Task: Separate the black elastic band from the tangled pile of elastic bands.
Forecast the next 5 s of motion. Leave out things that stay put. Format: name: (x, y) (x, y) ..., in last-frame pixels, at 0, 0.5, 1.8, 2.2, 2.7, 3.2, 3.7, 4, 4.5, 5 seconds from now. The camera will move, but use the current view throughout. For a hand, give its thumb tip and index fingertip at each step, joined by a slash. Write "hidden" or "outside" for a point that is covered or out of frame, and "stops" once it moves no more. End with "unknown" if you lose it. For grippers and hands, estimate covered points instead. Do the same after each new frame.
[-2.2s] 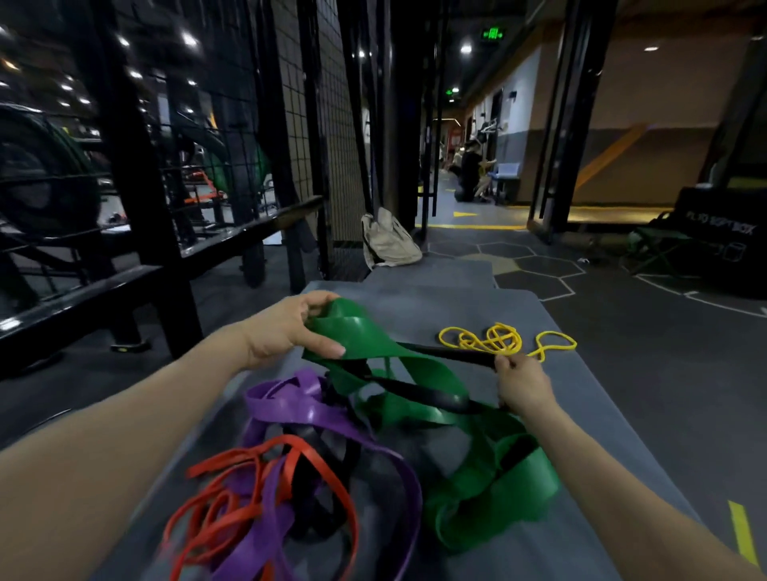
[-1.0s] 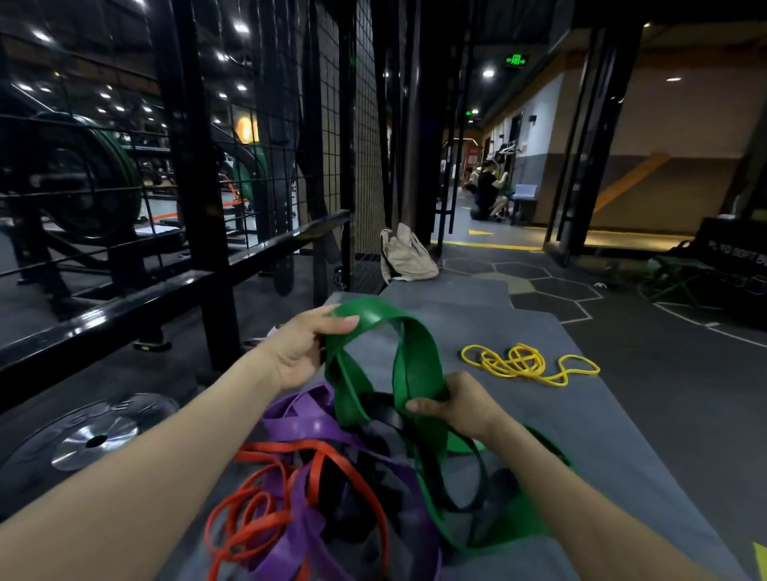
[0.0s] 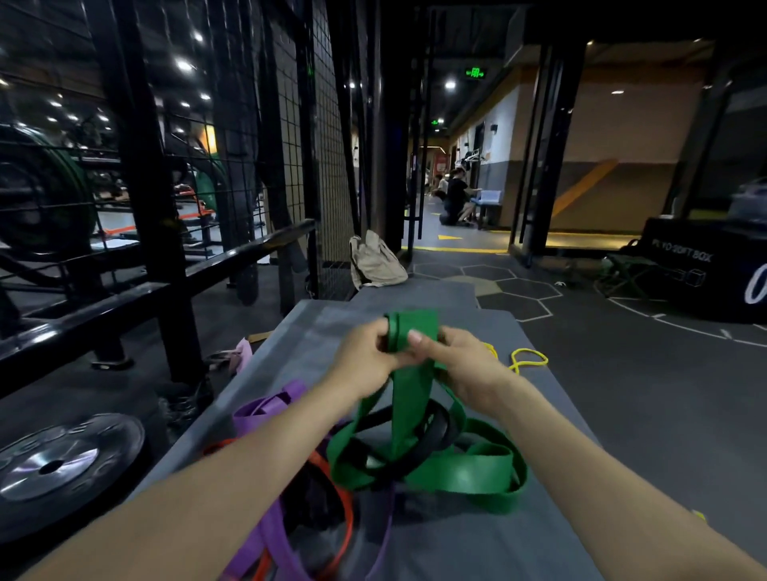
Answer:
wide green elastic band: (416, 413) (400, 372) (412, 406) (408, 426) (362, 367) (387, 357) (444, 350) (451, 399) (415, 403) (386, 411)
black elastic band: (413, 449) (374, 420) (385, 454) (403, 470) (403, 421) (416, 480) (415, 430) (439, 446) (407, 437) (409, 419)
left hand: (424, 354)/(416, 334) (372, 261)/(367, 262) (452, 423)/(439, 408) (428, 375)/(401, 387) (358, 283)/(354, 294) (387, 269)/(392, 278) (455, 286)/(463, 297) (447, 400)/(446, 403) (369, 465)/(384, 432) (324, 380)/(360, 369)
right hand: (407, 338)/(398, 340) (380, 392)/(393, 360) (398, 375)/(408, 378) (432, 425)/(435, 421) (481, 424)/(467, 407) (481, 441)/(489, 418) (482, 446)/(482, 428) (471, 454)/(468, 439) (433, 466)/(433, 431) (428, 414)/(418, 392)

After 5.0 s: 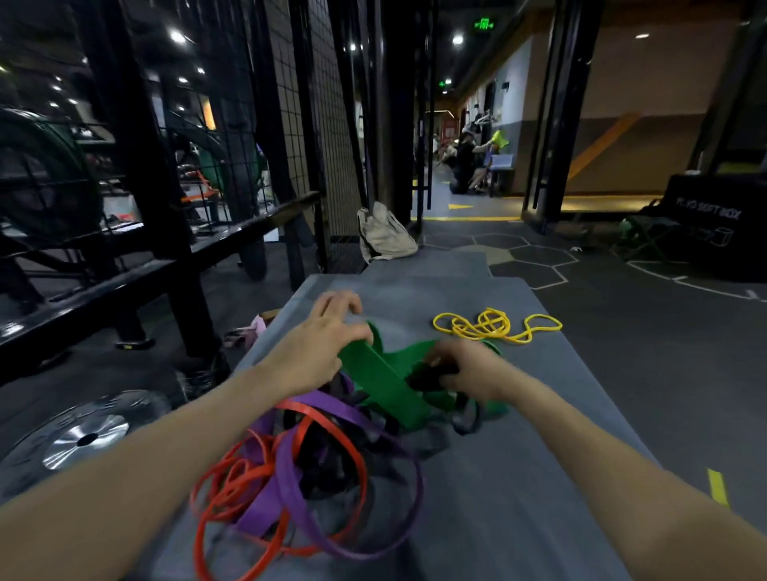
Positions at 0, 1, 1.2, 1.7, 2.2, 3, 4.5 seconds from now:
wide green elastic band: (395, 377) (426, 372) (429, 381) (443, 395) (453, 397) (452, 392) (406, 328)
black elastic band: (419, 386) (445, 402) (433, 396) (324, 418) (362, 414) stops
left hand: (333, 349)/(369, 337) (422, 370)/(416, 355) (411, 370)/(404, 369) (315, 368)/(291, 373) (421, 396)/(408, 380) (441, 408)/(441, 397) (375, 328)/(361, 338)
right hand: (439, 380)/(428, 359) (416, 341)/(416, 344) (425, 343)/(424, 352) (485, 353)/(494, 357) (494, 384)/(507, 379) (467, 379)/(478, 366) (404, 325)/(407, 314)

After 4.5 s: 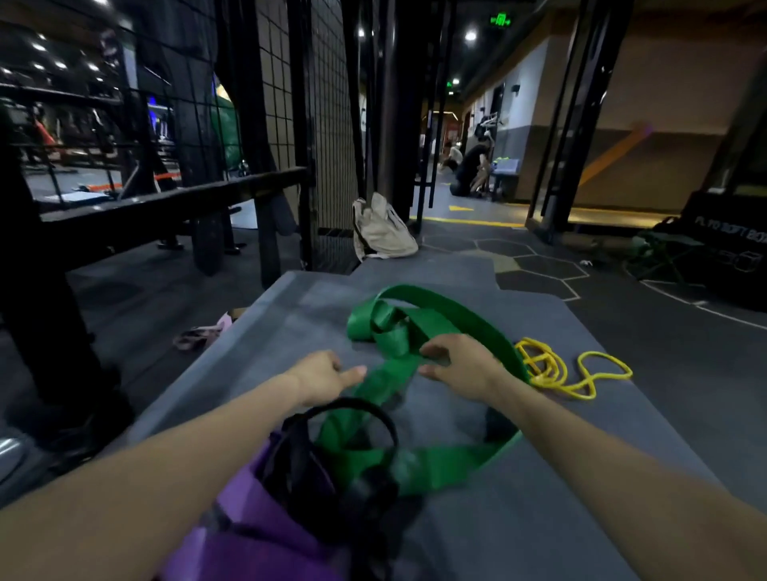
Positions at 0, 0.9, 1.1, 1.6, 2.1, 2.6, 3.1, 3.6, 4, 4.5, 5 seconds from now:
wide green elastic band: (413, 365) (386, 315) (389, 322) (387, 351) stops
black elastic band: (336, 473) (336, 473) (336, 473) (336, 473) (336, 473) (336, 473) (336, 473) (336, 473) (376, 507) (390, 499) (337, 490)
purple elastic band: (246, 527) (246, 527) (246, 527) (246, 527) (262, 579) outside outside outside outside outside outside
left hand: (368, 367)/(345, 379) (327, 306)/(322, 294) (319, 318)/(311, 308) (283, 416)/(280, 407) outside/(209, 575) outside outside outside outside/(320, 534) outside/(327, 549) (249, 543)/outside
right hand: (416, 367)/(420, 347) (359, 261)/(368, 270) (354, 310)/(353, 280) (371, 419)/(373, 400) outside/(341, 547) outside/(309, 504) (271, 540)/(298, 517) (505, 495)/(497, 567) (431, 545)/(456, 577) (465, 505)/(475, 539) (494, 514)/(507, 536)

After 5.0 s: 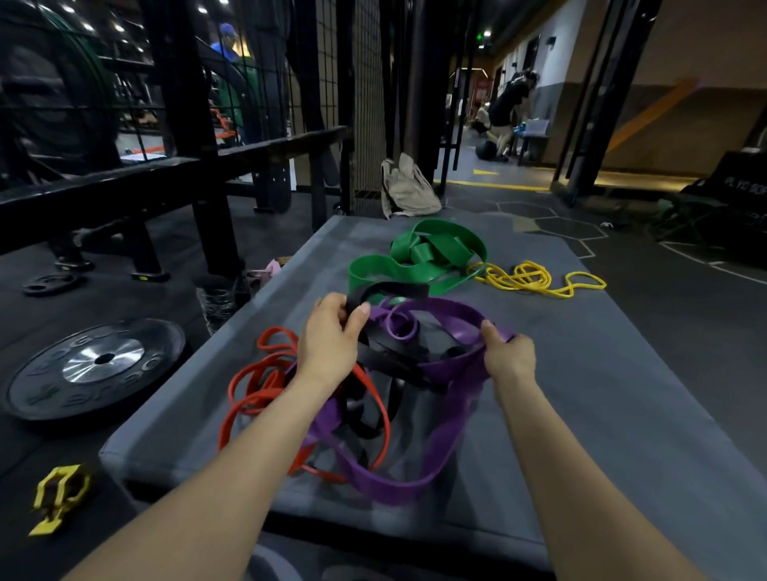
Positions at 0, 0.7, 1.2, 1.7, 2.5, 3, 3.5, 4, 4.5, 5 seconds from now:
black elastic band: (383, 353) (349, 344) (374, 336) (365, 346) (399, 362) (428, 360) (396, 361) (425, 348) (428, 356) (437, 350)
purple elastic band: (431, 383) (408, 383) (432, 393) (440, 382) (434, 416) (434, 416) (434, 416) (402, 427) (416, 411) (442, 389)
thin red elastic band: (276, 389) (276, 389) (276, 389) (276, 389) (276, 389) (276, 389) (293, 424) (287, 425) (292, 400) (292, 400)
left hand: (364, 301)/(352, 317) (319, 283)/(320, 294) (397, 328)/(382, 340) (415, 358)/(401, 359) (429, 310)/(425, 348) (395, 371)/(387, 348) (359, 390)/(339, 355) (353, 403)/(353, 391) (384, 333)/(404, 341) (411, 367)/(398, 323)
right hand: (484, 320)/(493, 341) (427, 377)/(434, 358) (458, 324)/(463, 333) (469, 313)/(471, 305) (421, 368)/(402, 325) (474, 327)/(474, 340) (388, 374)/(392, 377) (466, 311)/(456, 311) (462, 322)/(454, 313) (479, 321)/(481, 315)

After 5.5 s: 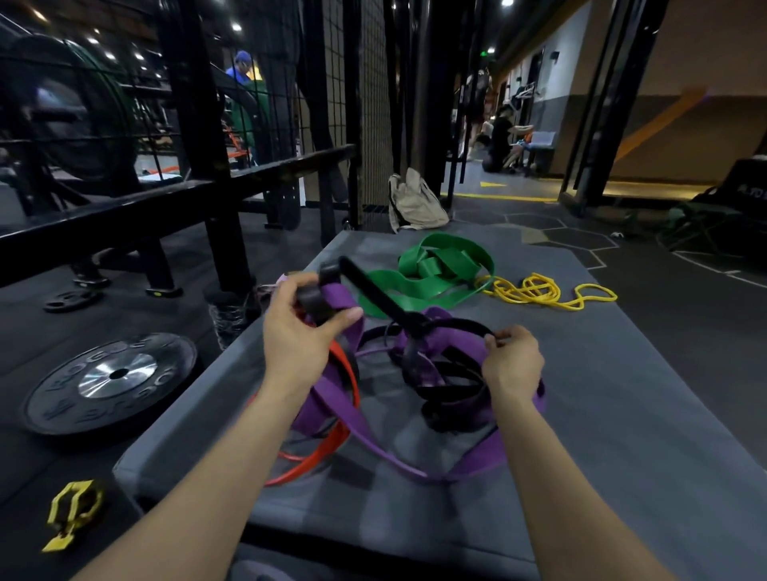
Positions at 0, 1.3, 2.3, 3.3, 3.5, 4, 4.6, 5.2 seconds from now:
black elastic band: (425, 353) (402, 401) (392, 396) (407, 382) stops
purple elastic band: (419, 383) (426, 417) (427, 396) (419, 387) stops
thin red elastic band: (314, 413) (296, 419) (288, 387) (316, 280) (322, 249) (359, 208) (373, 233) (383, 182)
left hand: (358, 308)/(326, 278) (341, 390)/(338, 355) (279, 323)/(277, 343) (320, 147)/(331, 151) (314, 114)/(327, 124) (357, 131)/(355, 133) (396, 151)/(403, 149) (342, 75)/(352, 82)
right hand: (496, 335)/(498, 337) (367, 401)/(365, 384) (415, 353)/(417, 366) (364, 282)/(367, 256) (350, 261)/(345, 254) (411, 104)/(405, 116) (381, 123)/(370, 152) (400, 242)/(400, 245)

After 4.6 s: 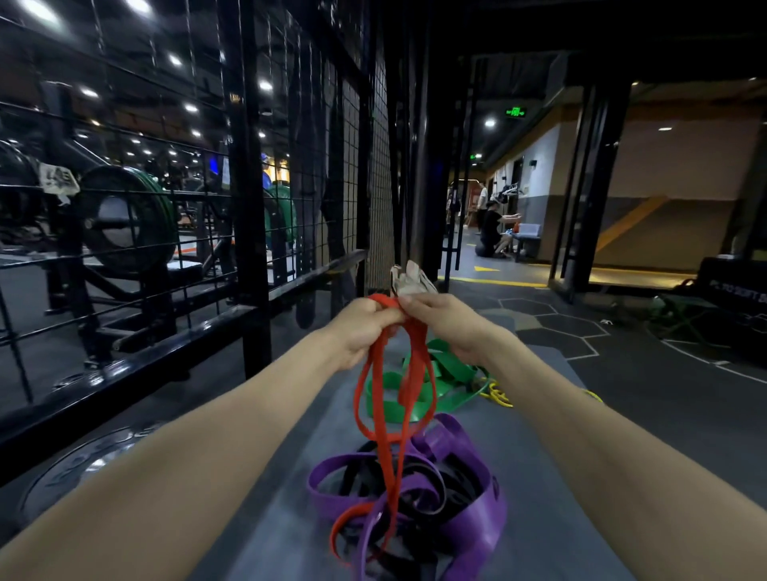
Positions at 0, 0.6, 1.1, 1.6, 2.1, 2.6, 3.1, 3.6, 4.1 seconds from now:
black elastic band: (413, 503) (413, 503) (413, 503) (413, 503) (413, 503) (427, 500) (387, 505) (370, 499) (376, 500)
purple elastic band: (425, 494) (425, 494) (425, 494) (425, 494) (425, 494) (419, 522) (428, 518) (438, 511) (448, 498)
thin red elastic band: (393, 383) (399, 340) (492, 370) (573, 453) (551, 454) (581, 468) stops
left hand: (408, 315)/(414, 316) (372, 264)/(380, 277) (495, 339)/(491, 347) (556, 439)/(533, 437) (525, 440)/(512, 430) (424, 483)/(422, 472) (384, 534)/(369, 500) (303, 453)/(301, 459) (265, 493)/(258, 487)
right hand: (399, 300)/(390, 315) (410, 377)/(410, 378) (541, 369)/(555, 352) (605, 449)/(588, 424) (591, 447)/(569, 414) (469, 494)/(466, 486) (388, 535)/(430, 509) (437, 454)/(432, 460) (489, 447)/(482, 453)

